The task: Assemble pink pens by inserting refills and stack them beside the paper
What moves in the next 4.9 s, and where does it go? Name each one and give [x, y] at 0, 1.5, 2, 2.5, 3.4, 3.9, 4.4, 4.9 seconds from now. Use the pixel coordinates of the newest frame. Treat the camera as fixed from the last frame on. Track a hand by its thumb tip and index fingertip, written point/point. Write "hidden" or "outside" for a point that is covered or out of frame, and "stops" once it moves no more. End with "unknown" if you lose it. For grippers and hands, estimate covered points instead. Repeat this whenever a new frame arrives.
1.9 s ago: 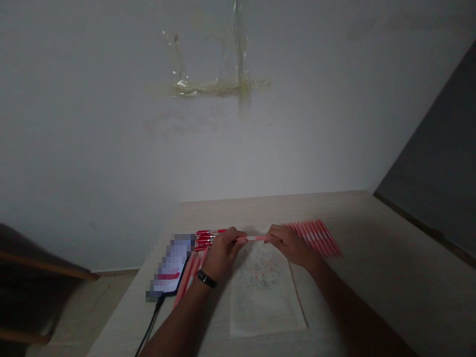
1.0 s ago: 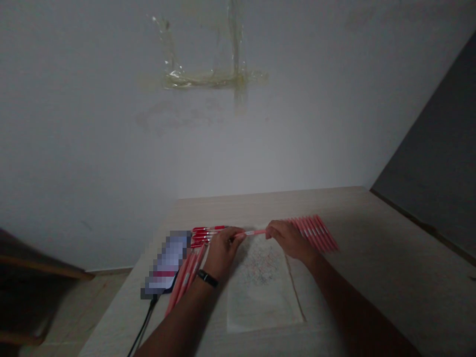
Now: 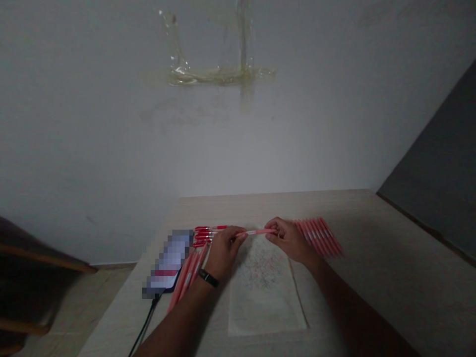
pink pen barrel: [246, 233] [247, 241] [245, 241] [244, 236] [250, 245] [252, 249] [247, 246] [245, 243]
pink pen end section: [266, 231] [265, 242] [273, 242] [273, 238] [268, 246] [264, 242] [271, 233] [274, 231]
left hand: [247, 234]/[247, 236] [251, 241]/[253, 243] [247, 240]/[246, 242] [245, 241]/[245, 235] [253, 247]/[258, 245] [254, 252]/[260, 251] [249, 249]/[253, 248] [247, 244]/[250, 245]
right hand: [267, 236]/[266, 232] [263, 243]/[260, 243] [274, 244]/[262, 242] [275, 241]/[266, 236] [267, 250]/[259, 246] [267, 243]/[264, 243] [273, 235]/[269, 234] [274, 231]/[272, 231]

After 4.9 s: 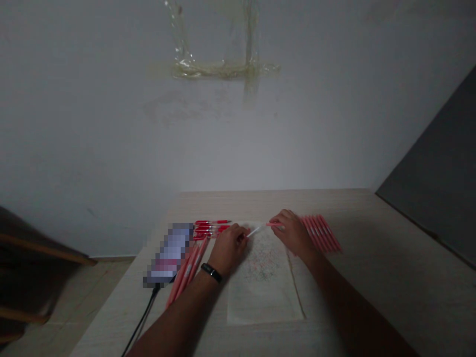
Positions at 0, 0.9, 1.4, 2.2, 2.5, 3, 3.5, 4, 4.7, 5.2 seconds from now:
pink pen end section: [274, 225] [267, 234] stops
white pen refill: [254, 231] [255, 233] [255, 234] [255, 233] [255, 233] [256, 235] [259, 240] [262, 243] stops
right hand: [274, 226]/[271, 226] [271, 230]/[268, 225] [266, 233]/[267, 234] [275, 236]/[275, 238] [275, 237]/[274, 238] [273, 232]/[273, 233] [267, 241]/[266, 241] [279, 242]/[276, 243] [274, 234]/[275, 237] [273, 234]/[274, 237]

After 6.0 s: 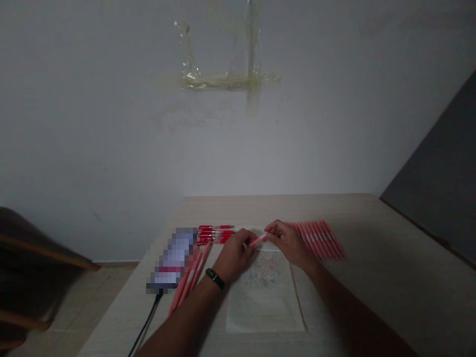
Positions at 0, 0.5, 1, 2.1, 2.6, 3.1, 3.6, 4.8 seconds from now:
pink pen end section: [269, 234] [268, 236] [268, 236] [266, 243] stops
left hand: [257, 246]/[257, 243] [259, 246]/[258, 244] [257, 243]/[259, 243] [253, 242]/[254, 236] [254, 243]/[255, 233] [253, 241]/[253, 239] [251, 246]/[255, 239] [258, 242]/[258, 238]
right hand: [267, 236]/[266, 233] [263, 238]/[264, 237] [263, 240]/[265, 237] [262, 244]/[264, 243] [262, 245]/[264, 243] [263, 244]/[265, 242] [264, 240]/[265, 240] [263, 250]/[260, 240]

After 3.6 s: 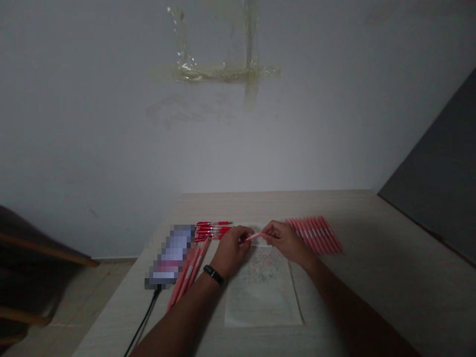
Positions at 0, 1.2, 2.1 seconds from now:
right hand: [262, 236]/[264, 236] [261, 246]/[258, 236] [261, 243]/[258, 235]

